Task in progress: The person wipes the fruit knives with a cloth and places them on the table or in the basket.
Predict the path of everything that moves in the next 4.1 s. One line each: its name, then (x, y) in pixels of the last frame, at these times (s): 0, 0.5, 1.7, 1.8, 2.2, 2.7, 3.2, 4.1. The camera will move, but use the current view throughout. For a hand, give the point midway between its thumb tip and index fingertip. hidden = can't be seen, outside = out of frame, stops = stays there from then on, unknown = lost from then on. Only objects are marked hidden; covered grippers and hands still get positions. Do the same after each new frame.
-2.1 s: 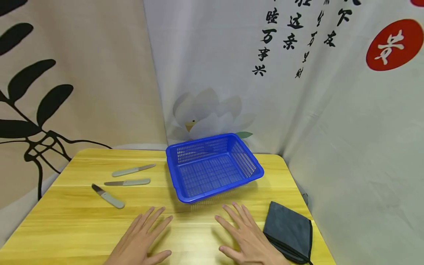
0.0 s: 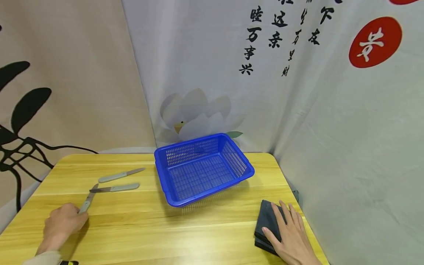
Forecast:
fruit knife with pale green handle: (87, 202) (81, 207) (161, 196) (166, 197) (183, 202) (188, 208) (187, 212) (184, 212)
dark grey cloth: (272, 225) (271, 225) (260, 221) (252, 218) (209, 203) (207, 195) (228, 177) (201, 206)
left hand: (77, 221) (78, 212) (161, 202) (167, 203) (183, 207) (187, 214) (186, 219) (185, 213)
right hand: (262, 214) (262, 214) (253, 218) (244, 214) (203, 205) (199, 196) (221, 179) (196, 210)

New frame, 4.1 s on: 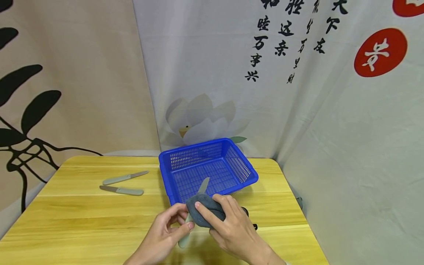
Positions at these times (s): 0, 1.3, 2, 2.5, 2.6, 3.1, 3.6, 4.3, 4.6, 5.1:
fruit knife with pale green handle: (191, 216) (189, 211) (189, 215) (194, 215) (194, 216) (190, 212) (188, 218) (193, 215) (191, 215) (182, 198)
dark grey cloth: (207, 211) (225, 189) (206, 208) (219, 187) (224, 183) (221, 193) (205, 211) (217, 191) (237, 178) (228, 187)
left hand: (191, 217) (188, 218) (190, 217) (191, 221) (191, 222) (189, 217) (190, 218) (189, 219) (186, 221) (170, 198)
right hand: (202, 214) (217, 191) (199, 211) (213, 189) (219, 184) (214, 195) (199, 214) (211, 194) (229, 181) (221, 190)

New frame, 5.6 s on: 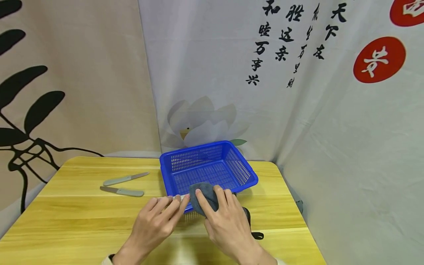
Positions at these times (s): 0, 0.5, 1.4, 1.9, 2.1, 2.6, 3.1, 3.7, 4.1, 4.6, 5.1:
dark grey cloth: (207, 199) (214, 193) (223, 192) (204, 199) (205, 199) (215, 194) (235, 188) (209, 198) (205, 199) (214, 195) (233, 190)
right hand: (198, 202) (207, 195) (215, 195) (196, 202) (197, 200) (208, 195) (226, 191) (201, 199) (197, 201) (206, 197) (224, 192)

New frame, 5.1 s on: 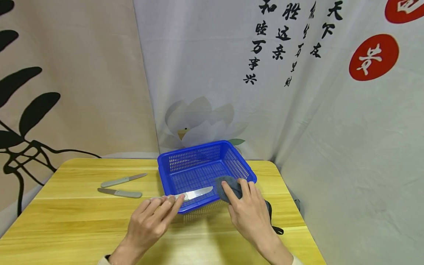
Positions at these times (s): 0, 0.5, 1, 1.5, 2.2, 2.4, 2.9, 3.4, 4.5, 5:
dark grey cloth: (231, 189) (215, 193) (207, 198) (213, 195) (234, 190) (224, 192) (206, 200) (211, 197) (216, 194) (206, 200)
right hand: (223, 191) (208, 196) (198, 202) (206, 198) (225, 192) (217, 195) (197, 202) (204, 199) (208, 198) (198, 203)

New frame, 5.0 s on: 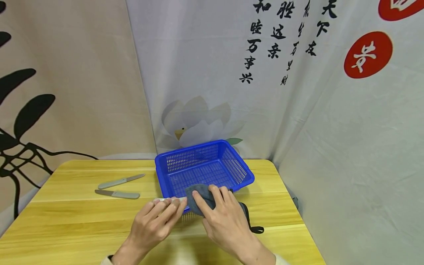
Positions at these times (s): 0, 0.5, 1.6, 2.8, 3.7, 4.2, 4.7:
fruit knife with pale green handle: (184, 199) (187, 200) (183, 175) (190, 186) stops
fruit knife with pale green handle: (117, 194) (117, 194) (117, 194) (117, 194) (119, 193) (107, 195) (104, 200)
dark grey cloth: (203, 199) (215, 195) (251, 201) (251, 206) (251, 209) stops
left hand: (176, 201) (177, 201) (177, 179) (158, 172) (118, 196) (100, 205) (98, 203)
right hand: (196, 203) (208, 198) (244, 201) (244, 206) (243, 209) stops

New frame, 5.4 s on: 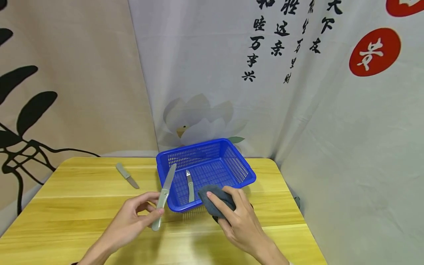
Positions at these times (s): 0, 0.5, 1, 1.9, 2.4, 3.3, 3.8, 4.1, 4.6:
fruit knife with pale green handle: (164, 197) (185, 212) (190, 209) stops
dark grey cloth: (218, 201) (203, 203) (214, 190) (217, 194) (208, 203) (226, 179) (216, 192) (205, 204) (209, 196)
left hand: (162, 203) (186, 216) stops
right hand: (210, 203) (195, 205) (204, 191) (211, 196) (201, 205) (218, 180) (210, 194) (197, 207) (201, 197)

